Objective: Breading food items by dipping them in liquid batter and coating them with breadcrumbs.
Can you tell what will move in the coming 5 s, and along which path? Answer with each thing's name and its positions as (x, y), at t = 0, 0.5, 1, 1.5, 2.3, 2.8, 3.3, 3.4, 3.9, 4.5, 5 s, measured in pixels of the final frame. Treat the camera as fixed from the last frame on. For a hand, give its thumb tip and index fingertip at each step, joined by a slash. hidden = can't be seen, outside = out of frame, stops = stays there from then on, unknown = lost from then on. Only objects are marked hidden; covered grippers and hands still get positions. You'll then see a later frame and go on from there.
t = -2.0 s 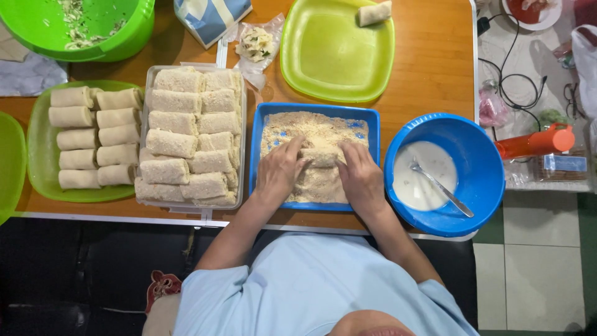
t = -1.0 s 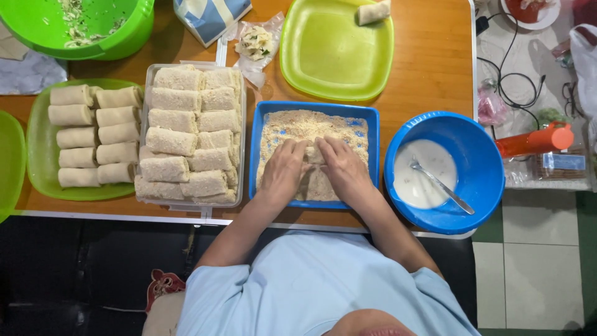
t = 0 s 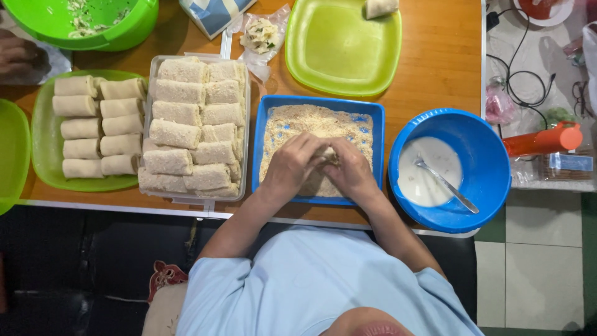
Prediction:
breadcrumb-coated roll: (327, 153) (319, 152) (317, 149) (312, 151) (307, 144) (228, 128) (209, 94) (211, 89) (215, 83) (217, 84) (221, 81)
left hand: (323, 159)/(324, 143) (321, 160)/(320, 144) (314, 155)/(314, 140) (314, 156)/(314, 140) (312, 149)/(309, 134) (235, 129)/(225, 119) (206, 96)/(186, 85) (211, 86)/(201, 89) (218, 78)/(207, 74) (228, 71)/(214, 70) (329, 165)/(328, 127)
right hand: (320, 164)/(323, 147) (326, 166)/(325, 144) (337, 155)/(341, 153) (340, 155)/(335, 146) (337, 154)/(335, 150) (334, 152)/(333, 148) (334, 154)/(331, 149) (333, 154)/(331, 148) (330, 155)/(329, 150) (331, 157)/(329, 152) (337, 153)/(335, 147)

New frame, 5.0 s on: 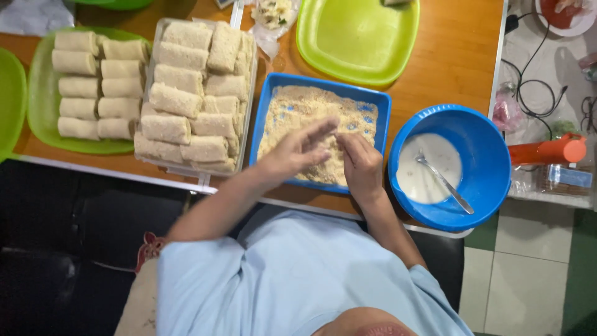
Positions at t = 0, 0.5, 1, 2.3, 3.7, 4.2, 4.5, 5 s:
left hand: (329, 156)/(333, 117) (316, 157)/(331, 126) (316, 157)/(329, 131) (324, 149)/(333, 141) (322, 160)/(334, 134) (319, 156)/(328, 146) (325, 160)/(334, 127) (324, 159)/(335, 142)
right hand: (339, 144)/(337, 138) (318, 160)/(330, 126) (317, 165)/(332, 128) (345, 153)/(341, 144) (327, 159)/(341, 131) (337, 155)/(336, 149) (325, 158)/(323, 145) (322, 165)/(322, 159)

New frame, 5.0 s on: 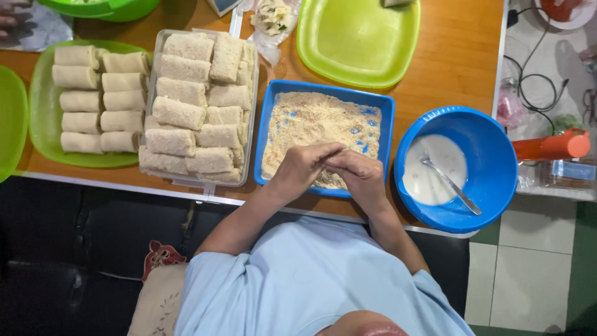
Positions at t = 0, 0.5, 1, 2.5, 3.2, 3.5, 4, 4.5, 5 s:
left hand: (331, 160)/(341, 143) (334, 156)/(338, 143) (325, 154)/(334, 141) (334, 150)/(333, 141) (328, 155)/(321, 156) (334, 161)/(330, 156) (335, 161)/(325, 157) (335, 153)/(330, 148) (326, 152)/(319, 155)
right hand: (329, 167)/(329, 160) (342, 156)/(341, 151) (340, 153)/(342, 148) (347, 150)/(346, 144) (336, 158)/(348, 164) (342, 153)/(342, 150) (341, 153)/(341, 146) (341, 156)/(350, 158) (340, 154)/(346, 153)

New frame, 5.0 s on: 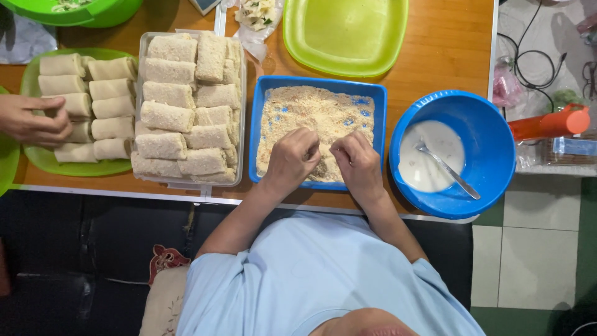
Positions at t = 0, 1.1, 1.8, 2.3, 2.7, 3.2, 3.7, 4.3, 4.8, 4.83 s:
left hand: (317, 148)/(309, 151) (322, 156)/(330, 143) (312, 159)/(321, 123) (304, 149)/(311, 117) (314, 143)/(318, 132) (314, 150)/(311, 152) (312, 146)/(315, 139) (314, 142)/(317, 117) (325, 151)/(317, 147) (325, 151)/(317, 148)
right hand: (331, 149)/(337, 147) (328, 149)/(328, 132) (311, 166)/(311, 131) (310, 175)/(316, 133) (336, 152)/(332, 142) (339, 157)/(338, 161) (334, 151)/(335, 152) (322, 154)/(325, 147) (325, 159)/(333, 158) (326, 158)/(333, 157)

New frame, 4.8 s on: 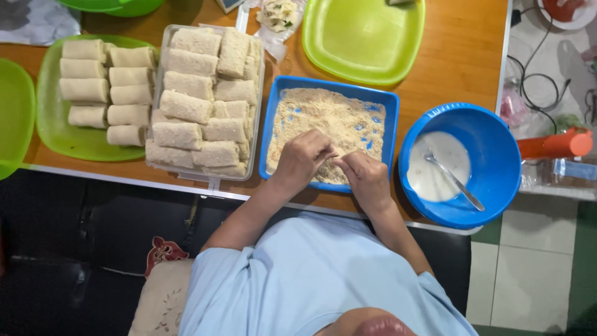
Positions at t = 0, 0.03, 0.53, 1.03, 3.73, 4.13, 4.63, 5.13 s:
metal fork: (454, 181) (454, 181) (454, 181) (454, 181) (476, 178) (464, 195) (474, 185) (478, 183)
left hand: (335, 154)/(328, 149) (336, 154)/(328, 150) (331, 152)/(335, 136) (323, 152)/(338, 133) (470, 87)/(463, 78) (452, 172)/(450, 169) (432, 181)/(432, 177) (448, 178)/(441, 175)
right hand: (334, 163)/(343, 162) (335, 161)/(343, 160) (346, 158)/(342, 147) (344, 156)/(336, 144) (495, 198)/(485, 187) (486, 207)/(475, 196) (490, 196)/(481, 184) (480, 194)/(473, 184)

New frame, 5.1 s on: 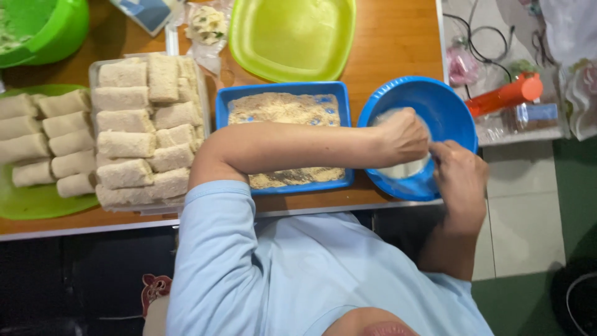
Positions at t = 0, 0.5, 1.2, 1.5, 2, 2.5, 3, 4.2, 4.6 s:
metal fork: (437, 145) (440, 142) (417, 157) (430, 151) (443, 129) (431, 143) (417, 161) (433, 125) (435, 139)
left hand: (407, 147)/(401, 146) (410, 108)/(406, 105) (406, 115)/(401, 112) (400, 118)/(396, 113) (391, 119)/(389, 112) stops
right hand: (440, 156)/(431, 147) (457, 155)/(447, 145) (437, 166)/(430, 160) (448, 160)/(443, 155) (462, 147)/(455, 137) (447, 155)/(440, 147) (445, 181)/(438, 169) (454, 137)/(446, 131) (453, 144)/(446, 140)

